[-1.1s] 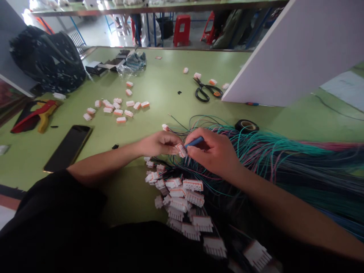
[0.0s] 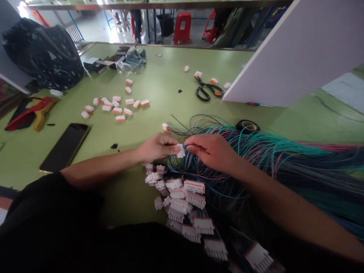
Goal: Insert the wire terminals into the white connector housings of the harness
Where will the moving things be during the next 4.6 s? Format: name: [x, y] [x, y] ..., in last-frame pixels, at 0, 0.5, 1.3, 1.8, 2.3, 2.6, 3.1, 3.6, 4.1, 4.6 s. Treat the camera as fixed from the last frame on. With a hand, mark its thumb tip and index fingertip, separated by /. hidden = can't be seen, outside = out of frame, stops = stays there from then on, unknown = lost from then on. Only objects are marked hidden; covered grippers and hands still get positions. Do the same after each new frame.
white connector housing with attached wires: [180, 151] [186, 140] [181, 128] [185, 128] [178, 125] [166, 142] [169, 146] [169, 148] [169, 149] [170, 153]
small blue insertion tool: [188, 146] [200, 130] [208, 126] hidden hidden hidden hidden hidden hidden hidden
left hand: [188, 152]/[172, 155] [193, 133]/[182, 142] [182, 123]/[179, 125] [185, 121]/[178, 128] [174, 121]/[171, 123] [179, 128]/[183, 127] [181, 132]/[183, 132] [182, 133]/[181, 135] [181, 134]/[182, 136] [177, 137]/[180, 139]
right hand: [188, 146]/[182, 149] [191, 131]/[189, 132] [202, 114]/[212, 123] [181, 138]/[183, 146] [190, 134]/[188, 133] [188, 135]/[189, 136] [187, 135]/[190, 142] [186, 134]/[190, 144] [186, 138]/[190, 149] [183, 143]/[185, 151]

